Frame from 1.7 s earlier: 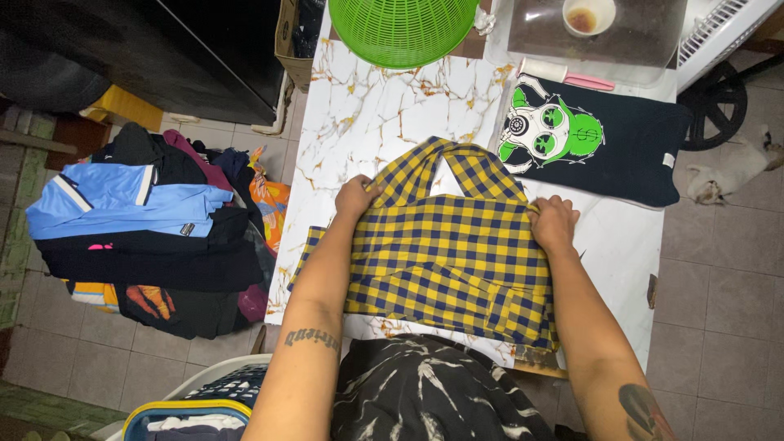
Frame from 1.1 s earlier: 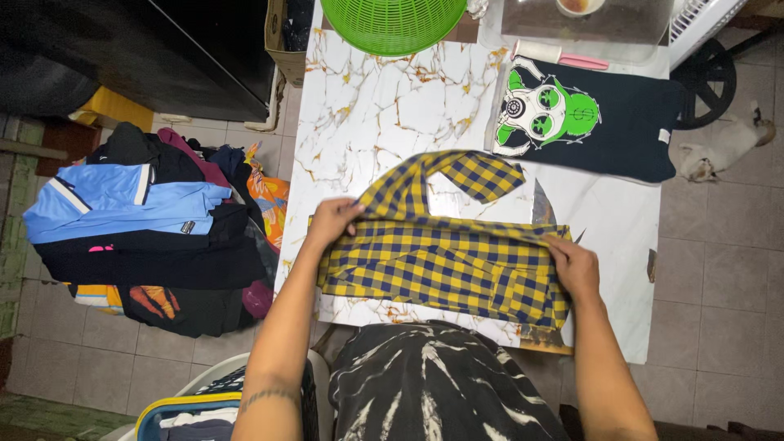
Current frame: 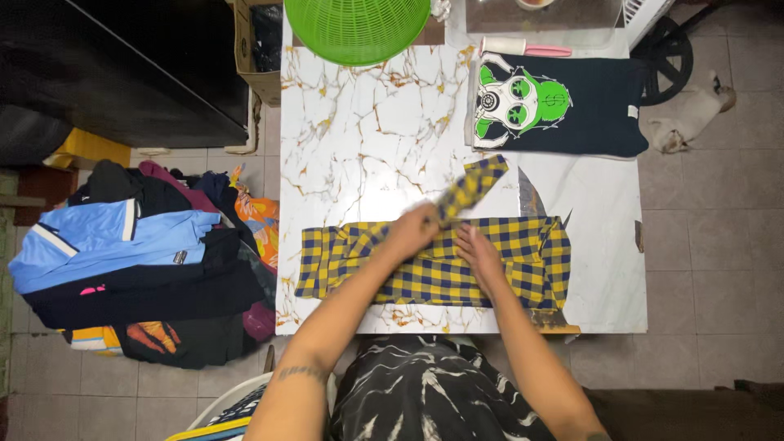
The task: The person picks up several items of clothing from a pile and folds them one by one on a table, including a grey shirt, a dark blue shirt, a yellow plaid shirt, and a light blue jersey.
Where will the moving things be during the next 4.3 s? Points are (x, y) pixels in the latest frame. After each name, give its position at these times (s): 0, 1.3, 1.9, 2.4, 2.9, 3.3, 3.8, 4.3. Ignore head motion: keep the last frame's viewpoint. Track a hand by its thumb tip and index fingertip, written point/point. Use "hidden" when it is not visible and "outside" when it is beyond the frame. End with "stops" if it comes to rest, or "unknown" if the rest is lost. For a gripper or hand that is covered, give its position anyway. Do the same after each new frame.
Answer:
yellow plaid shirt: (435, 263) (449, 280) (440, 282) (435, 283) (391, 286) (384, 281) (369, 282) (361, 288)
left hand: (437, 224)/(435, 214) (415, 273)/(414, 254) (384, 272)/(361, 251) (443, 295)/(441, 271) (397, 275)/(405, 269) (374, 288)/(375, 272) (308, 287)/(298, 265) (397, 311)/(388, 278)
right hand: (469, 234)/(464, 226) (581, 258)/(576, 251) (546, 279)/(569, 269) (524, 276)/(534, 270) (413, 297)/(412, 274) (446, 282)/(454, 268) (417, 288)/(431, 276) (387, 342)/(394, 295)

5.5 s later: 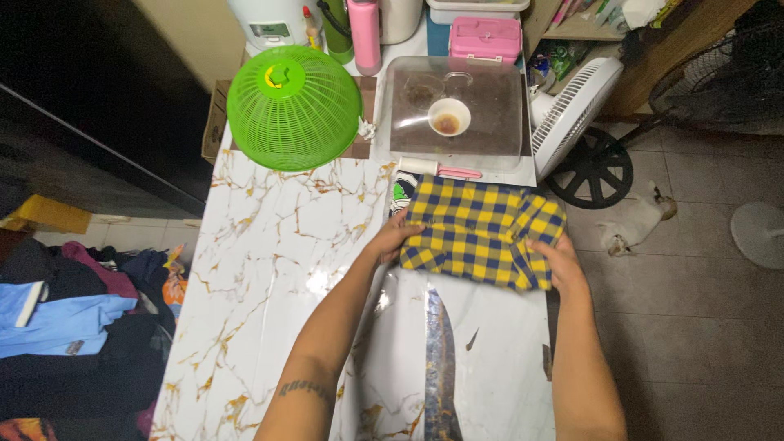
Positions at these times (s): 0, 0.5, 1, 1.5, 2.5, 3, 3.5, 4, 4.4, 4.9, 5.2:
yellow plaid shirt: (483, 232) (459, 206) outside stops
light blue jersey: outside outside outside outside outside outside outside outside outside (192, 352) outside
left hand: (422, 228)/(426, 210) (404, 242)/(395, 219) outside outside (82, 344)/(106, 353) (71, 375)/(86, 379) outside outside/(166, 433) (154, 425)/(160, 406) (59, 262)/(56, 241) outside
right hand: (529, 243)/(534, 230) (517, 244)/(541, 225) (317, 338)/(306, 319) outside (92, 395)/(95, 377) (76, 375)/(91, 363) outside outside/(321, 422) outside (411, 311)/(402, 284) outside

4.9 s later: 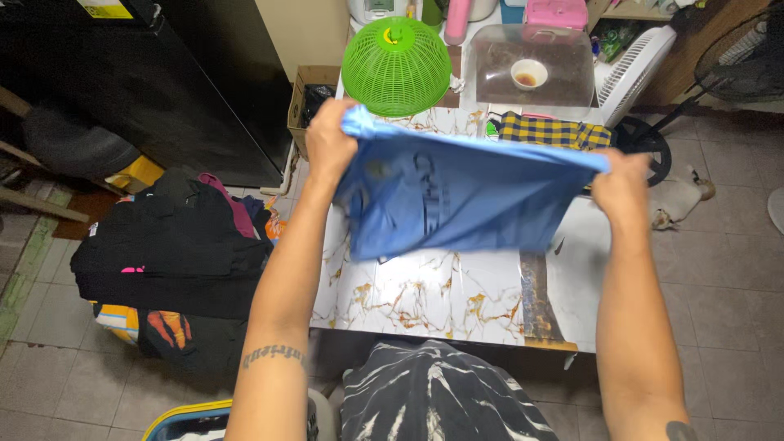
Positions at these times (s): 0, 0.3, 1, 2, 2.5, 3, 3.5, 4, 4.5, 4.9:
light blue jersey: (459, 190) (482, 214) (457, 278) (459, 255) (521, 259) (485, 226) (481, 154) (457, 248) stops
left hand: (351, 132)/(359, 110) (362, 225)/(344, 194) (356, 349)/(370, 321) (352, 270)/(349, 271) (359, 242)/(358, 240) (328, 155)/(330, 153) (296, 130)/(297, 126) (339, 289)/(339, 289) (346, 294)/(335, 287) (339, 299)/(332, 283)
right hand: (607, 172)/(597, 153) (635, 258)/(640, 243) (546, 369)/(542, 357) (557, 287)/(554, 286) (700, 255)/(692, 250) (652, 211)/(652, 210) (673, 208)/(683, 199) (563, 317)/(566, 310) (562, 327)/(576, 319) (562, 321)/(577, 314)

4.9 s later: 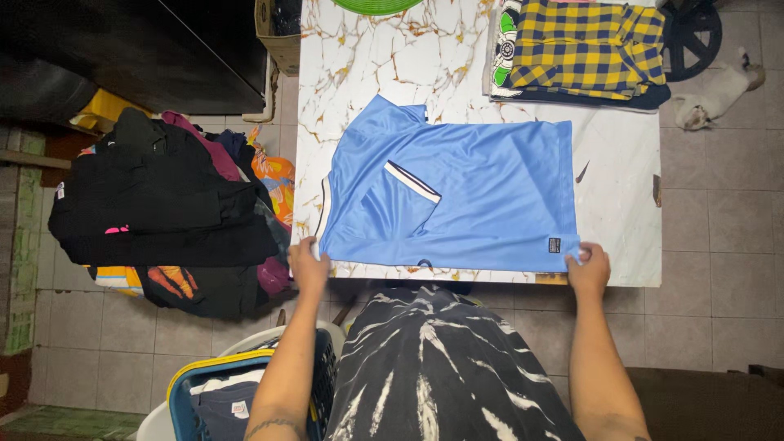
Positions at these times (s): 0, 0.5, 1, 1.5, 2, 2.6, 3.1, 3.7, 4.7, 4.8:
light blue jersey: (448, 194) (451, 196) (448, 200) (449, 116) (462, 85) (450, 53) (454, 148) (451, 201) (454, 172) (454, 174)
left hand: (322, 257)/(311, 241) (377, 212)/(366, 202) (348, 225)/(346, 229) (231, 59)/(244, 58) (146, 3)/(162, 11) outside (303, 208)/(304, 199) (355, 282)/(348, 282) (358, 184)/(350, 170) (344, 201)/(333, 186)
right hand: (565, 254)/(582, 244) (568, 247)/(573, 236) (573, 250)/(575, 240) (700, 65)/(716, 60) outside outside (597, 232)/(619, 213) (549, 298)/(552, 292) (557, 208)/(565, 200) (557, 214)/(570, 203)

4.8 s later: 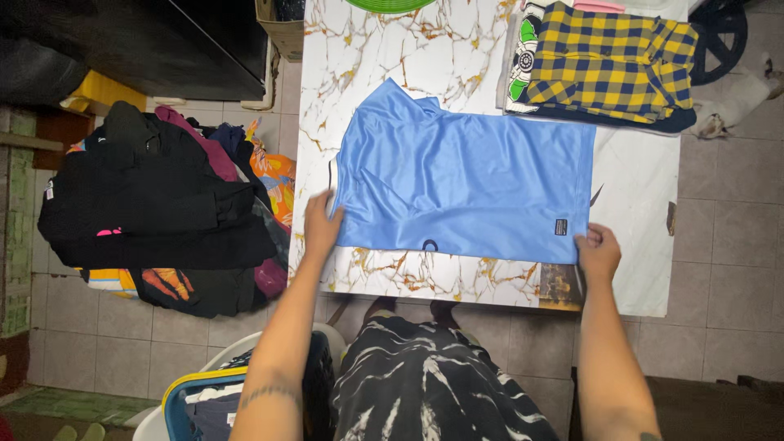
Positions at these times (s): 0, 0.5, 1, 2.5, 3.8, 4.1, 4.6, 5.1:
light blue jersey: (463, 184) (467, 194) (477, 205) (469, 201) (481, 201) (475, 206) (477, 220) (470, 216)
left hand: (342, 209)/(330, 192) (336, 235)/(324, 229) (378, 178)/(368, 179) (376, 215)/(373, 206) (392, 129)/(381, 132) (378, 139)/(371, 133) (371, 208)/(368, 204) (397, 171)/(378, 159)
right hand: (574, 231)/(589, 220) (578, 265)/(597, 264) (440, 229)/(439, 218) (439, 248)/(437, 240) (596, 154)/(598, 152) (609, 182)/(611, 175) (604, 226)/(604, 215) (462, 197)/(472, 182)

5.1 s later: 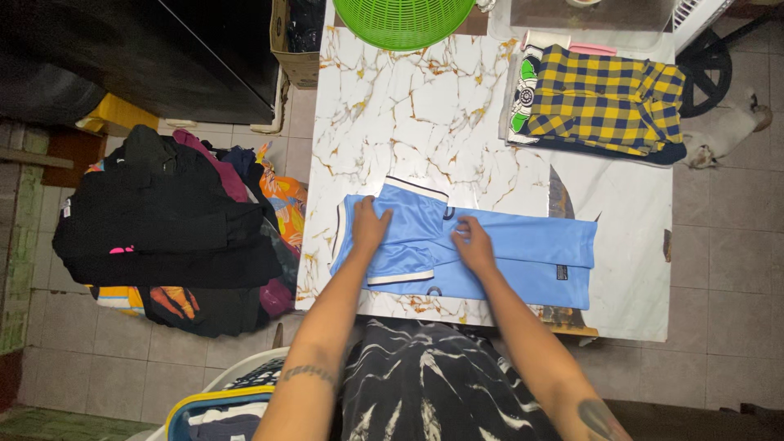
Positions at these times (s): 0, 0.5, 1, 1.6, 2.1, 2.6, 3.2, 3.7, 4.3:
light blue jersey: (461, 254) (463, 251) (465, 249) (460, 246) (460, 245) (409, 249) (386, 245) (373, 250) (446, 252)
left hand: (389, 211)/(371, 199) (392, 220)/(379, 207) (378, 238)/(364, 228) (406, 236)/(409, 207) (439, 257)/(441, 231) (419, 244)/(435, 231) (339, 246)/(327, 223) (415, 264)/(401, 242) (444, 248)/(456, 244)
right hand: (452, 235)/(461, 220) (443, 235)/(446, 227) (443, 252)/(443, 246) (571, 268)/(584, 260) (564, 245)/(581, 243) (465, 248)/(488, 221) (436, 261)/(451, 246) (418, 265)/(422, 244) (480, 253)/(479, 243)

